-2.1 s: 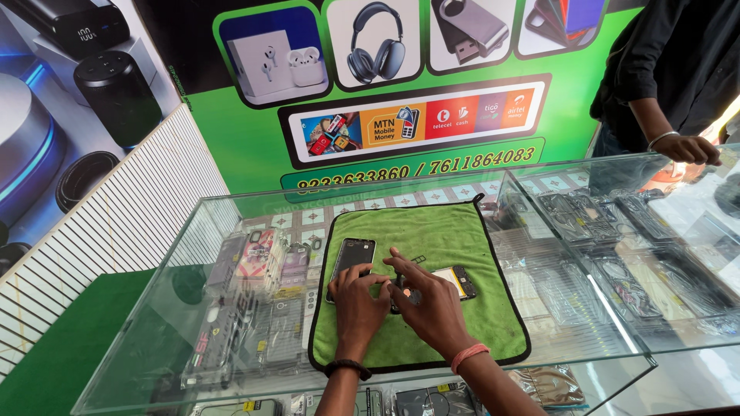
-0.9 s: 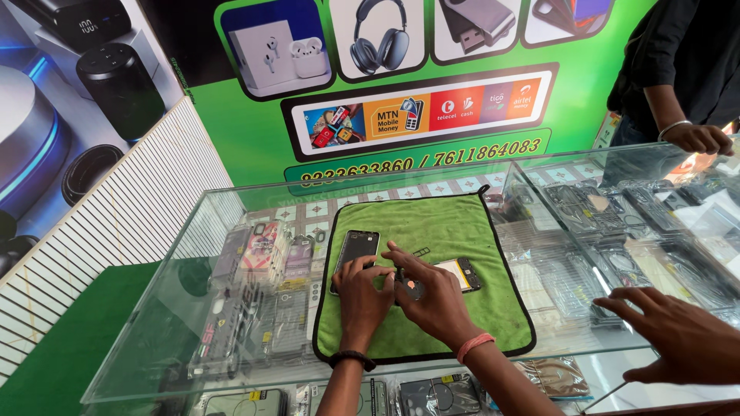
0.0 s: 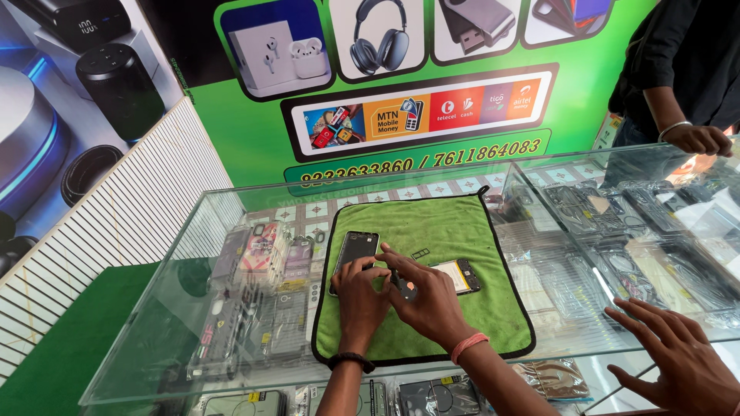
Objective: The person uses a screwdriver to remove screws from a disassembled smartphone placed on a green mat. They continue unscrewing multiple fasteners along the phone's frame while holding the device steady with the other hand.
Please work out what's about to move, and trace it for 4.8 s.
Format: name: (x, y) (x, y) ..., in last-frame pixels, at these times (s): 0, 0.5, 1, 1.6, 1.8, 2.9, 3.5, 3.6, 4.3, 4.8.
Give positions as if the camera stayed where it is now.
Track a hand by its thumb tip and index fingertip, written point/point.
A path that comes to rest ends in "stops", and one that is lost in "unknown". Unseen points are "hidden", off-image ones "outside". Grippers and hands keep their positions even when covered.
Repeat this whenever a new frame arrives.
right hand: (391, 286)/(381, 255) (391, 285)/(382, 255) (390, 286)/(377, 256) (390, 286)/(378, 256) (387, 286)/(374, 259) (394, 282)/(384, 247) (402, 285)/(391, 247) (398, 286)/(390, 250) (406, 289)/(394, 247) (402, 290)/(396, 248)

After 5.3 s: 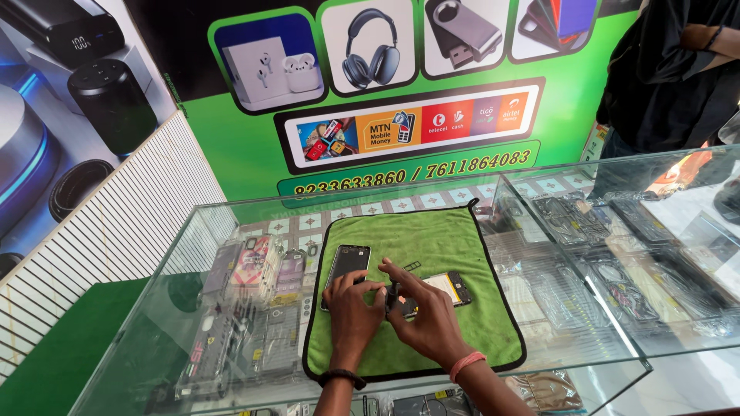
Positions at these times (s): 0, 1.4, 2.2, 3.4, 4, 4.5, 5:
small precision screwdriver: (392, 291) (394, 288) (436, 280) stops
left hand: (383, 291)/(381, 286) (384, 291)/(382, 285) (404, 299)/(402, 295) (384, 292)/(381, 284) stops
right hand: (396, 306)/(382, 262) (386, 298)/(383, 261) (433, 276)/(451, 260) (430, 280)/(448, 262) (428, 281)/(445, 264) stops

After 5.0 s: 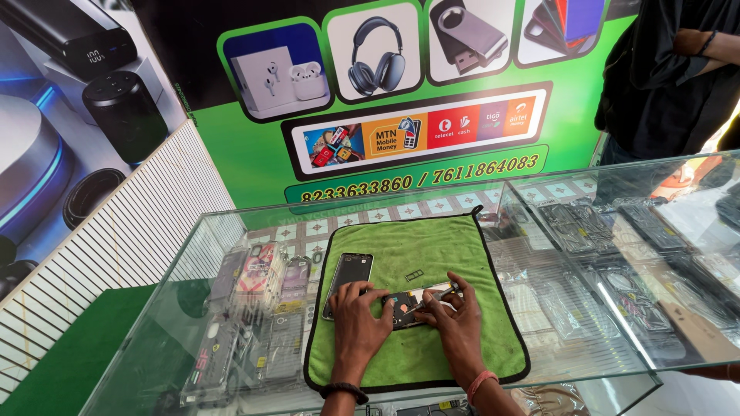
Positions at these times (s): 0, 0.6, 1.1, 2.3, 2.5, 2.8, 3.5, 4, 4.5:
small precision screwdriver: (441, 295) (443, 295) (447, 293) (433, 281) (416, 285) (395, 286) (393, 287) (400, 284) (399, 285)
opened smartphone with exposed battery: (424, 304) (416, 308) (326, 311) stops
left hand: (390, 305)/(385, 294) (393, 309)/(385, 288) (411, 332)/(389, 288) (367, 336)/(348, 295) (352, 338)/(332, 298) (334, 342)/(313, 302) (320, 345)/(307, 304) (327, 341)/(308, 302) (330, 341)/(310, 304)
right hand: (429, 295)/(447, 274) (435, 293)/(453, 273) (440, 294)/(457, 270) (421, 282)/(443, 259) (405, 284)/(427, 261) (386, 287)/(405, 261) (380, 290)/(401, 262) (388, 286)/(410, 261) (386, 289)/(409, 260)

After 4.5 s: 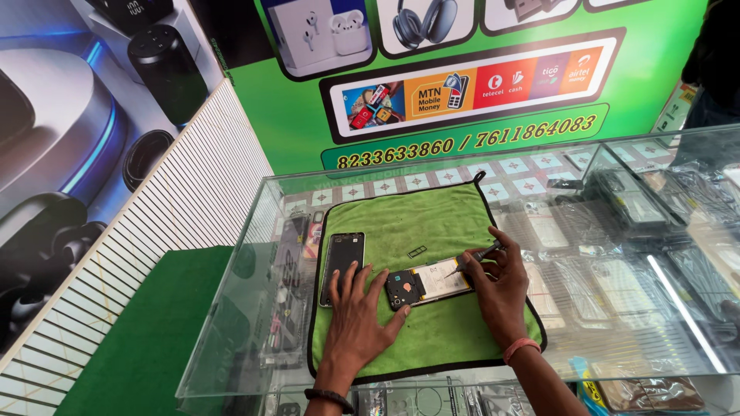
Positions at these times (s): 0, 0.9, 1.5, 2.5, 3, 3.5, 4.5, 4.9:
small precision screwdriver: (480, 255) (496, 253) (495, 253) (500, 253) (495, 254) (495, 254) (501, 251) (504, 251)
left hand: (406, 310)/(382, 271) (411, 309)/(388, 270) (412, 311)/(379, 252) (415, 311)/(385, 259) (415, 310)/(386, 262) (416, 310)/(391, 269) (416, 307)/(391, 269) (421, 311)/(394, 269)
right hand: (466, 258)/(490, 229) (482, 253)/(504, 229) (484, 252)/(506, 229) (487, 252)/(511, 230) (482, 254)/(502, 229) (483, 253)/(503, 229) (487, 251)/(510, 226) (490, 252)/(514, 227)

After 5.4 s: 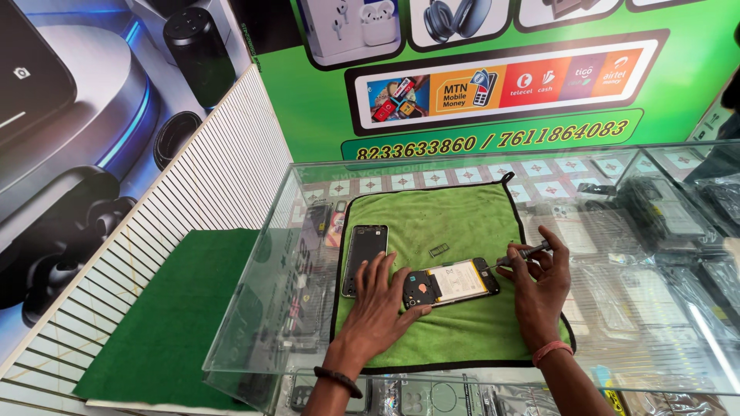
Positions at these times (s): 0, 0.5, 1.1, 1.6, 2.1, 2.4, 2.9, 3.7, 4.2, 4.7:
small precision screwdriver: (528, 253) (529, 254) (529, 258) (524, 265) (520, 264) (522, 264) (517, 263) (511, 264) (494, 259) (473, 261)
left hand: (430, 310)/(404, 269) (434, 309)/(407, 263) (429, 311)/(403, 268) (416, 316)/(400, 271) (418, 318)/(397, 265) (409, 320)/(399, 265) (419, 307)/(397, 269) (424, 316)/(403, 271) (431, 287)/(436, 267) (424, 284)/(432, 276)
right hand: (513, 253)/(540, 228) (513, 252)/(541, 230) (514, 253)/(541, 232) (513, 261)/(538, 237) (509, 263)/(534, 238) (509, 263)/(533, 238) (505, 266)/(527, 235) (501, 265)/(520, 236) (483, 265)/(504, 228) (466, 272)/(483, 227)

